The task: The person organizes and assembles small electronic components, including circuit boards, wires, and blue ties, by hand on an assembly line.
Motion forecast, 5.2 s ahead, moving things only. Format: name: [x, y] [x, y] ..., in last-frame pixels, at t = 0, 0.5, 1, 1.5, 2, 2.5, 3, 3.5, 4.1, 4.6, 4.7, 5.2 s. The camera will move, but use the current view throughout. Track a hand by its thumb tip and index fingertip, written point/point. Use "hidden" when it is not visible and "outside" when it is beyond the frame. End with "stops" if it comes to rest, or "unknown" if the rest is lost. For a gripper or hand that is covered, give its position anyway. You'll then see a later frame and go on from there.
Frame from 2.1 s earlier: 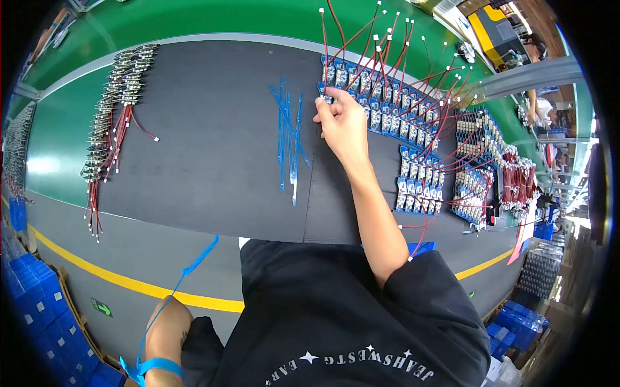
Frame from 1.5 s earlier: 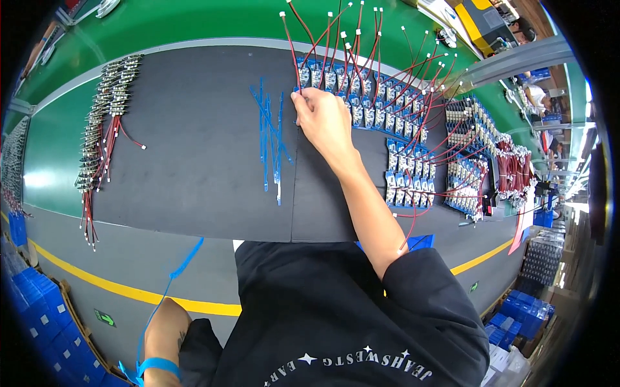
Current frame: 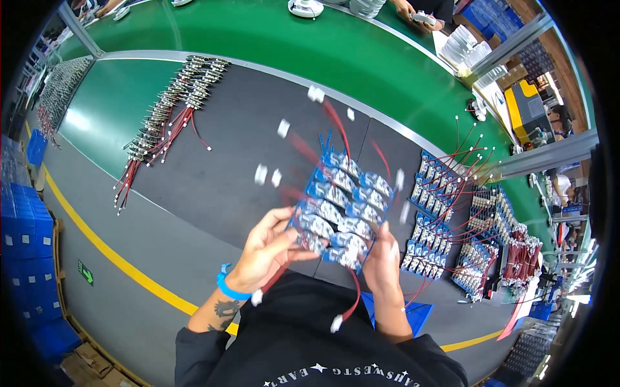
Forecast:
blue circuit board panel with red wires: [341, 210] [310, 226] [311, 227] [270, 228] [276, 222] [226, 249] [156, 243] [237, 272] [190, 275] [253, 255] [254, 252] [157, 264]
bunch of small wired circuit boards: hidden hidden hidden hidden hidden hidden [269, 166] [276, 166] [268, 167] [261, 175] stops
thin blue edge strip: hidden hidden hidden hidden hidden hidden hidden hidden [158, 233] [246, 210] stops
left hand: [293, 230]/[301, 209] [265, 209]/[291, 206] [269, 206]/[296, 203] [246, 213]/[273, 212] [256, 208]/[275, 209] [199, 222]/[215, 228] [145, 238]/[155, 238] [226, 239]/[239, 255] [159, 244]/[176, 250] [244, 228]/[254, 230] [244, 227]/[257, 229] [132, 242]/[146, 248]
right hand: [381, 223]/[365, 215] [356, 214]/[331, 216] [357, 214]/[333, 215] [389, 183]/[386, 189] [484, 274]/[483, 232] [244, 220]/[240, 217] [273, 168]/[273, 162] [271, 241]/[264, 234] [286, 178]/[287, 172] [267, 241]/[264, 233] [272, 233]/[269, 228] [277, 193]/[274, 187]

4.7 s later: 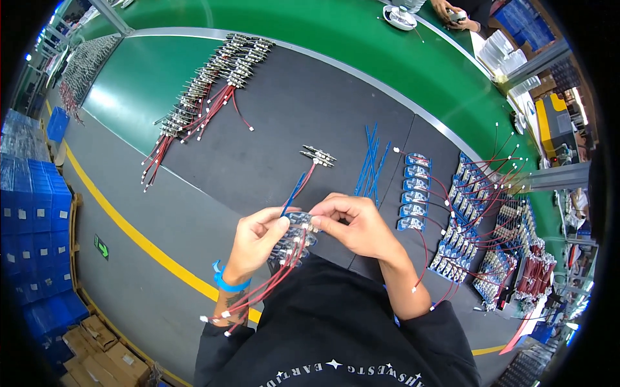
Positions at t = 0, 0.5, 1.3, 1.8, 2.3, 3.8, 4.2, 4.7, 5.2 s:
blue circuit board panel with red wires: [294, 240] [185, 244] [291, 239] [195, 254] [288, 244] [299, 236] [301, 252] [294, 258] [299, 260]
thin blue edge strip: [293, 194] [291, 194] [288, 194] [166, 202] [301, 184] [288, 178] [286, 198] [273, 200] [268, 204]
left hand: [286, 212]/[298, 216] [160, 220]/[174, 227] [277, 228]/[282, 236] [167, 226]/[189, 243] [275, 213]/[288, 229] [283, 228]/[285, 238] [292, 258]/[278, 265] [272, 258]/[273, 281] [285, 263]/[276, 283]
right hand: [314, 222]/[311, 216] [323, 181]/[320, 174] [311, 229]/[305, 220] [322, 180]/[323, 171] [299, 248]/[295, 235] [309, 242]/[305, 233] [317, 251]/[308, 244] [310, 258]/[298, 251] [315, 259]/[304, 253]

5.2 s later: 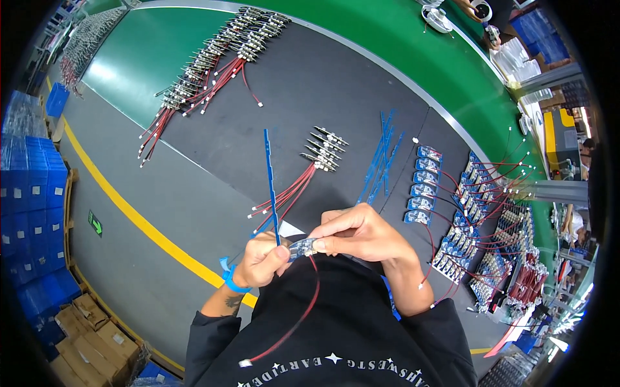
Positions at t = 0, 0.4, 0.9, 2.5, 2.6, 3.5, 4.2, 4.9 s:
blue circuit board panel with red wires: [303, 248] [310, 176] [313, 171] hidden hidden hidden hidden hidden
bunch of small wired circuit boards: [325, 149] [325, 149] [325, 149] [279, 186] [277, 184] [230, 72] [232, 63] [228, 65]
thin blue edge strip: [272, 186] [152, 186] [354, 174] hidden hidden hidden hidden hidden
left hand: [288, 250]/[276, 270] [191, 218]/[210, 246] [341, 241]/[316, 244] [273, 211]/[269, 202] [272, 207]/[267, 199] [223, 92]/[217, 90] [254, 104]/[243, 84] [249, 105]/[241, 88]
right hand: [320, 247]/[308, 240] [322, 186]/[328, 181] [340, 194]/[335, 187] [311, 182]/[305, 169] [310, 180]/[304, 166] [255, 63]/[254, 55] [266, 53]/[280, 45] [256, 69]/[269, 60]

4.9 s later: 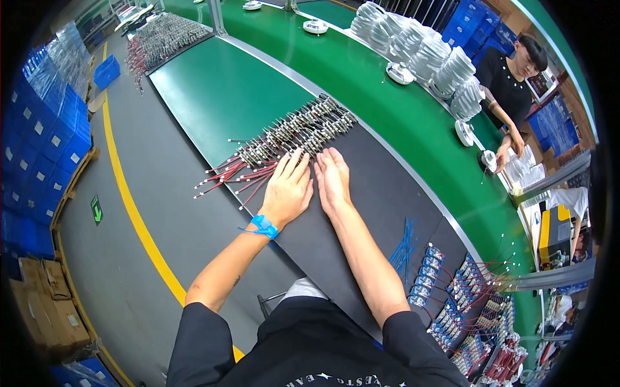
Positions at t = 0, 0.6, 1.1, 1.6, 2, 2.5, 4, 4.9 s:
row of six blue circuit boards with red wires: [426, 276] [426, 276] [426, 276] [426, 276] [426, 277] [422, 283] [389, 289] [385, 296]
bunch of small wired circuit boards: [305, 143] [342, 165] stops
thin blue edge strip: hidden hidden hidden hidden hidden hidden [390, 299] [381, 310]
left hand: [310, 182]/[309, 166] [307, 178]/[311, 167] [326, 156]/[323, 134] [327, 141]/[324, 121] [326, 135]/[328, 116] [394, 266]/[401, 276] [379, 276]/[382, 282] [377, 274]/[378, 289]
right hand: [324, 154]/[331, 147] [345, 272]/[352, 253] [411, 323]/[436, 318] [404, 312]/[415, 307] [408, 302]/[413, 299] [408, 302]/[414, 296] [352, 328]/[346, 335] [362, 321]/[358, 329]

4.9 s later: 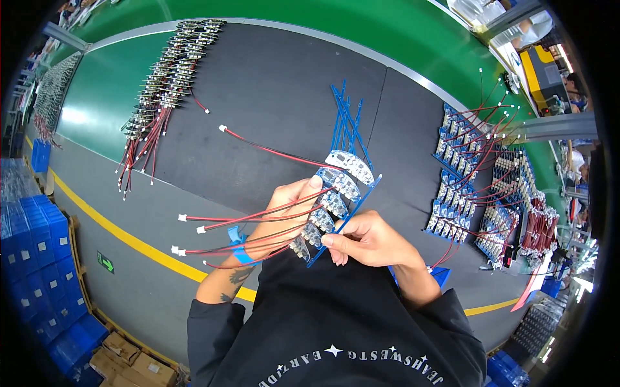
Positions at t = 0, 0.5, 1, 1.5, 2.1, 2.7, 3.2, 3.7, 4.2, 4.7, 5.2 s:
row of six blue circuit boards with red wires: [332, 204] [335, 204] [333, 204] [364, 154] [409, 155] [409, 158] [413, 157] [412, 156] [409, 157] [410, 158] [324, 223]
thin blue edge strip: [347, 220] [349, 222] [345, 226] [346, 214] [378, 184] [382, 186] [383, 184] [384, 184] [382, 185] [384, 187] [322, 252]
bunch of small wired circuit boards: hidden hidden hidden [307, 210] [283, 110] [265, 144] [283, 124] [282, 127] [274, 145] [270, 157] [266, 153]
left hand: [318, 177]/[332, 193] [318, 181]/[335, 189] [311, 177]/[328, 201] [297, 159]/[312, 187] [276, 90]/[278, 98] [259, 132]/[256, 134] [280, 111]/[279, 109] [278, 119]/[276, 116] [269, 160]/[265, 150] [252, 184]/[258, 171] [314, 181]/[322, 202]
right hand: [325, 244]/[330, 254] [324, 254]/[327, 262] [340, 233]/[336, 243] [351, 208]/[338, 218] [376, 185]/[367, 187] [378, 185]/[368, 189] [381, 184]/[371, 188] [381, 184]/[372, 188] [383, 184]/[372, 190] [383, 186]/[373, 193] [318, 267]/[321, 266]

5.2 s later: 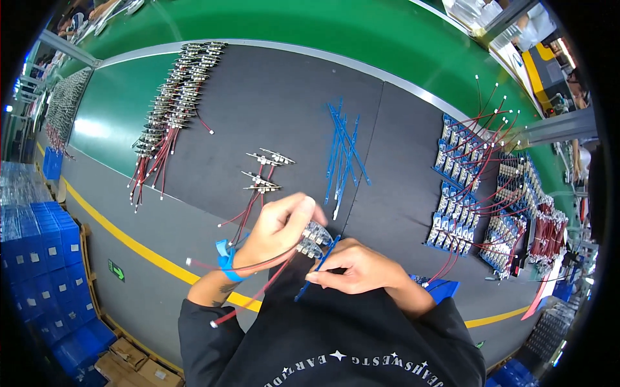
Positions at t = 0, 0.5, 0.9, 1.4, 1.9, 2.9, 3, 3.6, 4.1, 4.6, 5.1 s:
row of six blue circuit boards with red wires: [314, 240] [309, 251] [299, 260] [282, 214] [273, 228] [263, 205] [261, 204] hidden hidden hidden hidden
thin blue edge strip: [319, 266] [308, 274] [298, 289] [337, 186] hidden hidden hidden hidden hidden hidden hidden
left hand: [308, 200]/[317, 219] [308, 210]/[296, 235] [308, 208]/[300, 247] [267, 182]/[265, 205] [288, 233]/[262, 218] [269, 217]/[255, 212] [268, 215]/[255, 209] [256, 204]/[250, 197] [266, 201]/[231, 173] [274, 206]/[244, 168] [268, 200]/[241, 166]
right hand: [313, 280]/[317, 279] [313, 269]/[322, 273] [309, 279]/[310, 286] [337, 160]/[346, 160] [285, 235]/[280, 222] [277, 206]/[277, 198] [278, 200]/[276, 190] [275, 193]/[274, 178] [289, 162]/[289, 149] [286, 178]/[289, 165] [286, 177]/[285, 162]

